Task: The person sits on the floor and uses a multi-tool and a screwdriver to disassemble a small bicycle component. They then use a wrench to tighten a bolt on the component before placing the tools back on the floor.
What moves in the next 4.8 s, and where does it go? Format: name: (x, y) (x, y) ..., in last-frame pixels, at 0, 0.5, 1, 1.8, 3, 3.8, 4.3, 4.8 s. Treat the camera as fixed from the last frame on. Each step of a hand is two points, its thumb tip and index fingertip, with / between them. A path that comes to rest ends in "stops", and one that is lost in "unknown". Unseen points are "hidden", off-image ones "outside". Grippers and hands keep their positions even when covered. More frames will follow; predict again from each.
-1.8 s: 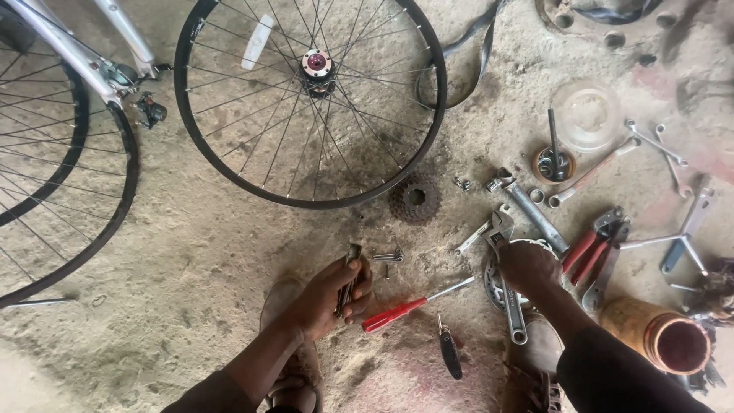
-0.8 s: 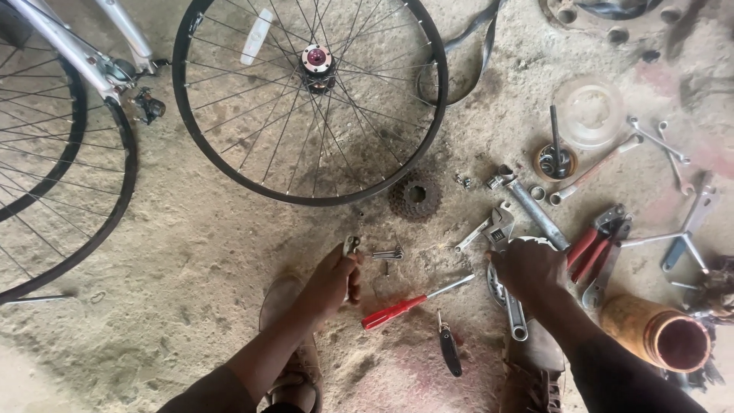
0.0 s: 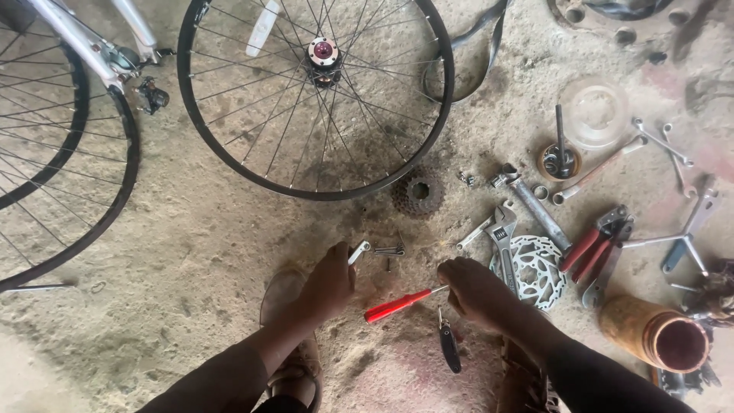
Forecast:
red-handled screwdriver: (414, 298) (485, 215) (413, 239) (404, 244) (452, 280) (486, 315) stops
silver folding multi-tool: (358, 254) (358, 245) (361, 243) (362, 245) (361, 245) (361, 242) (354, 255) (346, 270)
dirty patterned rag: (714, 293) (714, 293) (714, 293) (714, 293) (714, 293) (714, 293) outside outside
left hand: (350, 266)/(349, 258) (351, 259)/(346, 240) (353, 259)/(351, 240) (356, 257)/(353, 239) (355, 259)/(353, 237) (366, 252)/(352, 232) (371, 238)/(363, 221) (327, 241)/(323, 237)
right hand: (456, 288)/(444, 281) (477, 221)/(456, 215) (409, 246)/(409, 237) (403, 249)/(401, 243) (435, 278)/(450, 274) (514, 250)/(514, 246) (708, 316)/(708, 301) outside

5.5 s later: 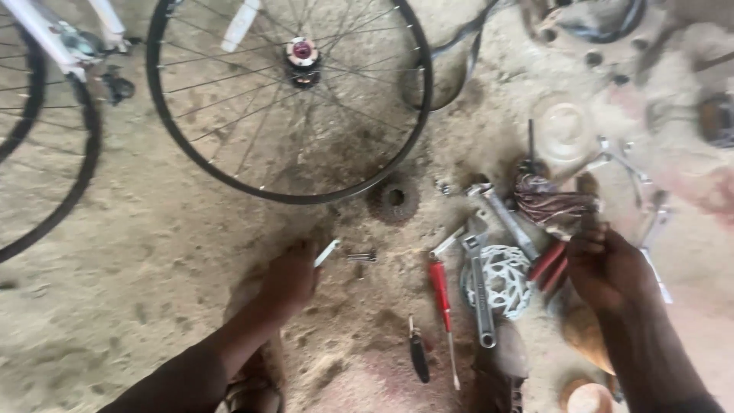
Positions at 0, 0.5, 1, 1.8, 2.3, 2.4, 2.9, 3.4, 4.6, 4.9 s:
silver folding multi-tool: (325, 255) (319, 252) (330, 255) (336, 258) (340, 264) (349, 265) (356, 267) (360, 270) (343, 261) (340, 260)
yellow-handled screwdriver: (587, 195) (675, 214) outside outside outside outside (450, 292) (444, 301) (672, 195) (702, 265)
dirty patterned rag: (550, 204) (609, 218) (657, 275) (636, 255) stops
left hand: (315, 269)/(312, 250) (317, 265)/(314, 247) (328, 267)/(325, 255) (330, 272)/(332, 251) (332, 280)/(338, 255) (339, 283)/(344, 262) (356, 284)/(363, 275) (359, 290)/(361, 276) (337, 277)/(340, 259) (337, 273)/(336, 276)
right hand: (604, 223)/(609, 223) (630, 239)/(626, 238) outside outside outside outside/(719, 202) (424, 293)/(423, 276) (413, 303)/(413, 286) (634, 206)/(636, 202) (688, 276)/(713, 291)

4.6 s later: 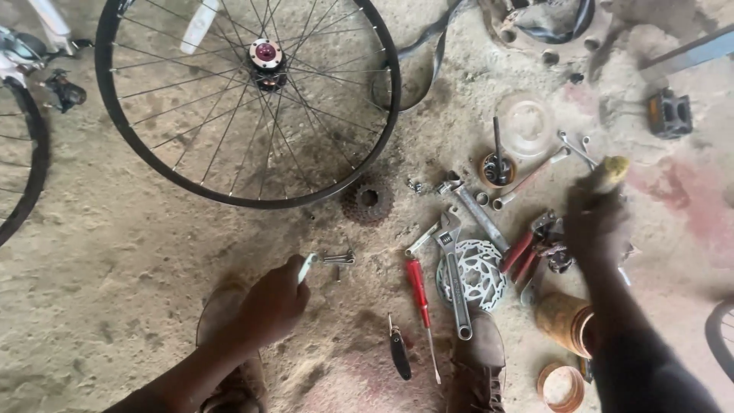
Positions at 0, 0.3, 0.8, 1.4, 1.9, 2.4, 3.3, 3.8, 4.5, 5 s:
red-handled screwdriver: (423, 310) (423, 310) (423, 310) (422, 297) (459, 238) (453, 234) (440, 243) (440, 255) (389, 302) (371, 312)
silver folding multi-tool: (305, 270) (302, 268) (304, 279) (310, 280) (325, 288) (346, 302) (358, 317) (355, 315) (311, 280) (296, 266)
yellow-handled screwdriver: (606, 184) (641, 245) (613, 267) stops
left hand: (299, 286)/(302, 267) (299, 282)/(299, 285) (309, 282)/(318, 285) (317, 283)/(325, 285) (334, 296)/(335, 301) (349, 315)/(354, 319) (378, 346)/(361, 343) (372, 349)/(358, 341) (320, 289)/(327, 275) (304, 272)/(312, 254)
right hand: (576, 196)/(577, 191) (630, 255)/(652, 268) (515, 255)/(506, 258) (412, 297)/(424, 283) (489, 222)/(478, 215) (484, 192)/(479, 199) (507, 193)/(470, 223) (487, 197)/(477, 234) (408, 334)/(392, 301) (399, 344)/(387, 310)

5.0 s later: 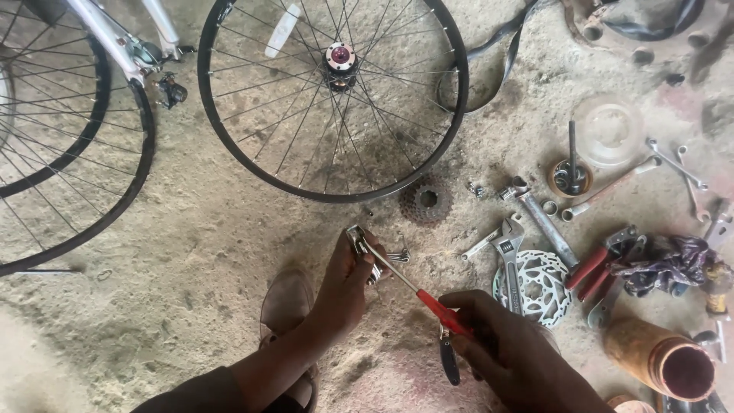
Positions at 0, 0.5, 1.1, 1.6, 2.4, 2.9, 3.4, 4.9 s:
red-handled screwdriver: (434, 306) (450, 299) hidden (535, 244) (508, 301) (495, 303) (487, 327) (487, 327)
silver folding multi-tool: (362, 252) (369, 255) (416, 281) (414, 280) (366, 253) (365, 257) (363, 252) (354, 252)
black folding multi-tool: (448, 360) (448, 360) (448, 360) (448, 360) (471, 354) stops
left hand: (369, 259)/(379, 242) (376, 260)/(384, 262) (418, 298)/(428, 290) (410, 300)/(420, 288) (368, 263)/(366, 269) (370, 266)/(367, 275) (364, 263)/(362, 265) (425, 283)/(432, 289)
right hand: (458, 344)/(448, 308) (457, 344)/(441, 317) (491, 264)/(481, 248) (478, 255)/(469, 249) (480, 307)/(490, 301) (477, 305)/(498, 300) (443, 260)/(444, 250) (446, 283)/(448, 282)

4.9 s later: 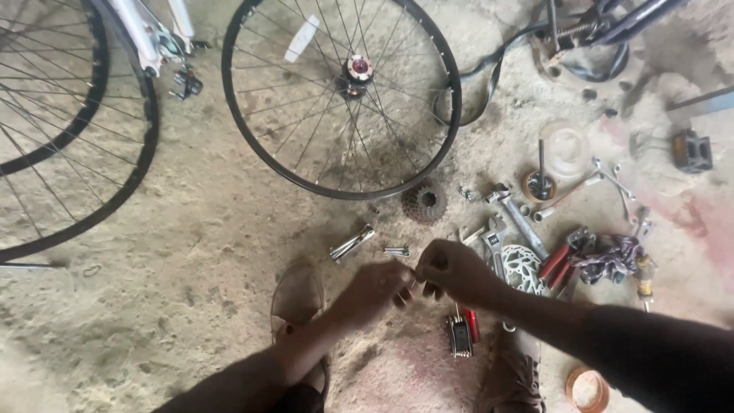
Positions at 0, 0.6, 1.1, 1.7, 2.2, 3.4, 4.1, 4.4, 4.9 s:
bunch of small metal tool bits: (396, 251) (396, 251) (396, 251) (396, 251) (392, 253) (391, 254) (418, 233) (424, 229) (424, 235)
left hand: (406, 272)/(411, 279) (354, 273)/(356, 270) (360, 257)/(358, 256) (350, 251)/(359, 249) (359, 260)/(364, 257) (367, 264)/(368, 261) (385, 259)/(390, 256) (390, 253)/(392, 249) (388, 260)/(392, 256)
right hand: (425, 272)/(425, 271) (403, 272)/(399, 268) (384, 276)/(391, 277) (393, 262)/(393, 247) (387, 262)/(386, 255) (395, 261)/(393, 260) (407, 257)/(408, 246) (408, 252)/(406, 240) (403, 254)/(400, 242)

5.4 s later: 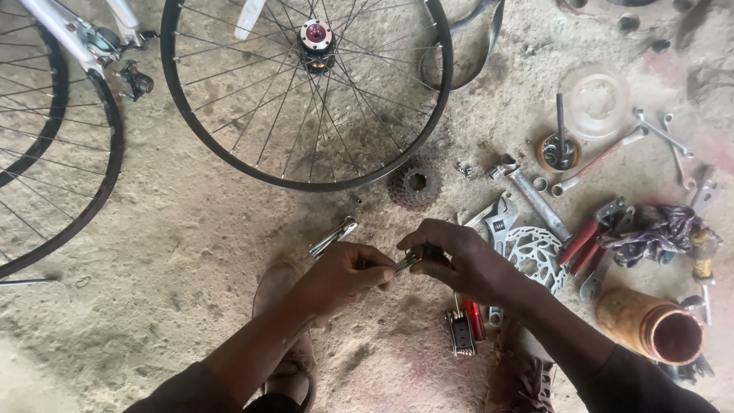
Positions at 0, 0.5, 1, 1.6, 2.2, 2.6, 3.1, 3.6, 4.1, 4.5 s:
silver folding multi-tool: (333, 237) (333, 237) (333, 237) (333, 237) (333, 237) (341, 236) (360, 240) (362, 237) (356, 243) (362, 250)
bunch of small metal tool bits: (405, 263) (402, 267) (393, 278) (391, 283) (369, 277) hidden hidden hidden hidden hidden
left hand: (388, 277)/(394, 274) (385, 273)/(393, 277) (388, 291)/(392, 295) (387, 291)/(390, 294) (353, 281)/(358, 281) (334, 236)/(338, 240) (353, 240)/(352, 250) (361, 227)/(365, 233) (337, 237)/(337, 237) (360, 243)/(354, 247)
right hand: (412, 264)/(408, 249) (411, 267)/(402, 263) (404, 282)/(391, 279) (397, 283)/(389, 278) (379, 279)/(373, 272) (374, 256)/(373, 249) (369, 248)/(372, 234) (367, 245)/(369, 243) (374, 249)/(369, 232) (386, 242)/(380, 223)

